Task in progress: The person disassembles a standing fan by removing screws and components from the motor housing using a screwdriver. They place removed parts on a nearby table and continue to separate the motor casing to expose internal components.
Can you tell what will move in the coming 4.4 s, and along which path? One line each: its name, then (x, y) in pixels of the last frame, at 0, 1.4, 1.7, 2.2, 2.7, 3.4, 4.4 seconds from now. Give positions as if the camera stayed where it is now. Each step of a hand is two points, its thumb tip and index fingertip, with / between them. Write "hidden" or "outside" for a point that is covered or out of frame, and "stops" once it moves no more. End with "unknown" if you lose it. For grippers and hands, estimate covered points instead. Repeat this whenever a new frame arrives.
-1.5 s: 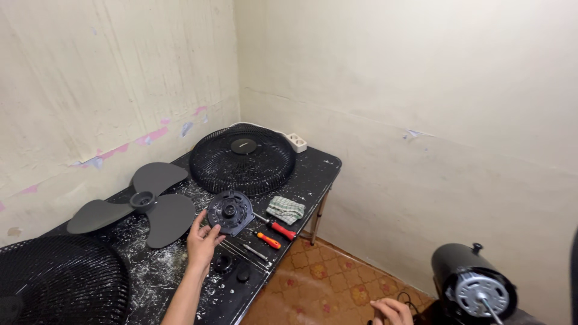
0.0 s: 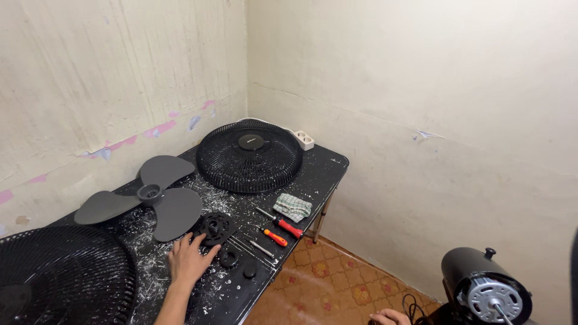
round black plastic motor front plate: (215, 227) (201, 235) stops
fan motor on black stand: (492, 301) (492, 301) (492, 301) (492, 301) (492, 301) (483, 293) (505, 313)
left hand: (218, 247)/(202, 236) (205, 255)/(190, 242) (231, 250)/(226, 238) (391, 282)/(393, 267) (448, 308)/(413, 252) (447, 311)/(441, 290) (450, 321)/(445, 299)
right hand: (370, 314)/(365, 312) outside/(404, 321) outside/(420, 323) outside (480, 297)/(484, 278) (466, 306)/(465, 286) outside/(477, 315)

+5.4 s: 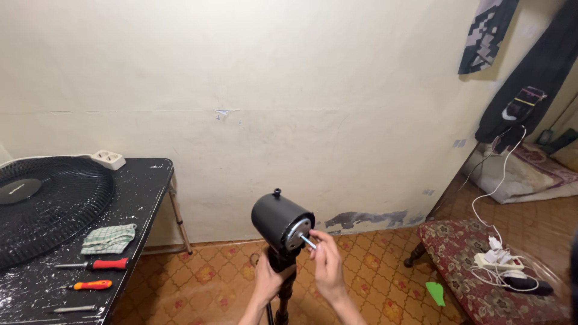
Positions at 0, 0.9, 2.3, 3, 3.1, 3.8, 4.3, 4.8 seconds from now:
black cylindrical motor housing cover: (278, 220) (272, 246) (267, 247) (271, 247) (272, 244) (265, 242) (235, 242) (212, 246)
fan motor on black stand: (295, 235) (287, 273) (278, 275) (283, 276) (284, 275) (290, 272) (291, 238) (288, 238)
left hand: (293, 267)/(278, 249) (270, 281)/(237, 243) (265, 262)/(247, 220) (257, 260)/(248, 221) (254, 265)/(246, 226) (258, 261)/(240, 208) (227, 251)/(216, 213) (197, 252)/(190, 223)
right hand: (318, 245)/(310, 254) (324, 224)/(304, 233) (308, 228)/(295, 225) (314, 235)/(300, 225) (316, 232)/(302, 222) (320, 228)/(305, 221) (322, 226)/(307, 221) (323, 224)/(313, 218)

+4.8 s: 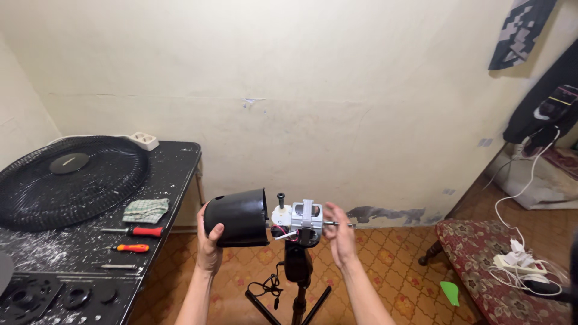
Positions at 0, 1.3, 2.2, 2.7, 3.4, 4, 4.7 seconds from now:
black cylindrical motor housing cover: (237, 218) (221, 195) (286, 223) (315, 249) (329, 239) (321, 232) (315, 231)
fan motor on black stand: (303, 222) (272, 236) stops
left hand: (221, 226)/(214, 202) (240, 225)/(177, 194) (248, 245)/(257, 204) (309, 307)/(275, 228) (322, 292)/(280, 222) (309, 269)/(276, 215) (299, 261)/(276, 216)
right hand: (338, 211)/(328, 205) (247, 200)/(248, 200) (308, 273)/(314, 198) (339, 299)/(342, 229) (382, 266)/(332, 234) (369, 266)/(326, 237) (358, 262)/(327, 237)

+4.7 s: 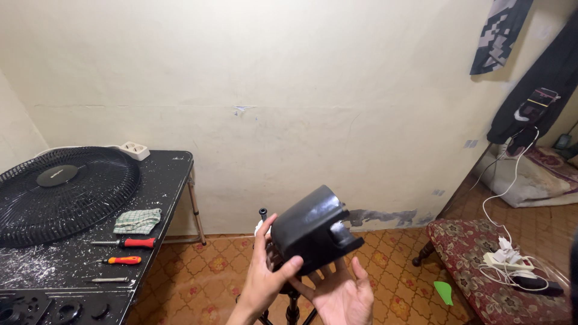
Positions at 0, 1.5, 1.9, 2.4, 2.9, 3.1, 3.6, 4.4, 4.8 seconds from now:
black cylindrical motor housing cover: (312, 231) (303, 245) (301, 252) (288, 246) (214, 262) (200, 256) (180, 252) (50, 240) (53, 245)
left hand: (298, 260)/(273, 217) (250, 263)/(253, 219) (242, 258)/(258, 213) (222, 262)/(238, 234) (176, 284)/(173, 276) (171, 283)/(154, 255) (173, 304)/(130, 232) (70, 259)/(8, 237) (70, 260)/(15, 242)
right hand: (355, 260)/(324, 236) (350, 246)/(319, 231) (323, 288)/(335, 221) (338, 252)/(318, 216) (248, 225)/(219, 225) (223, 223)/(201, 226) (200, 223)/(184, 226) (232, 241)/(223, 232) (248, 244)/(240, 235)

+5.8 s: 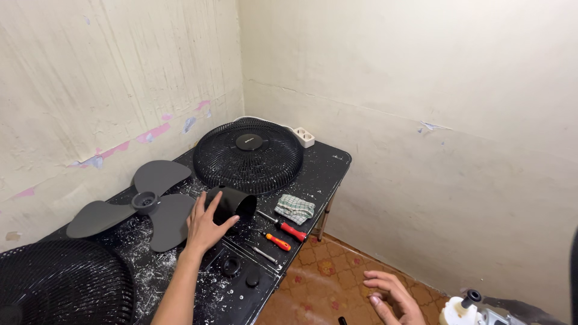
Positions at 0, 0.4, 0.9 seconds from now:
left hand: (236, 220)/(219, 193) (237, 218)/(218, 195) (324, 234)/(323, 229)
right hand: (373, 297)/(367, 284) (367, 301)/(361, 288) outside/(409, 324)

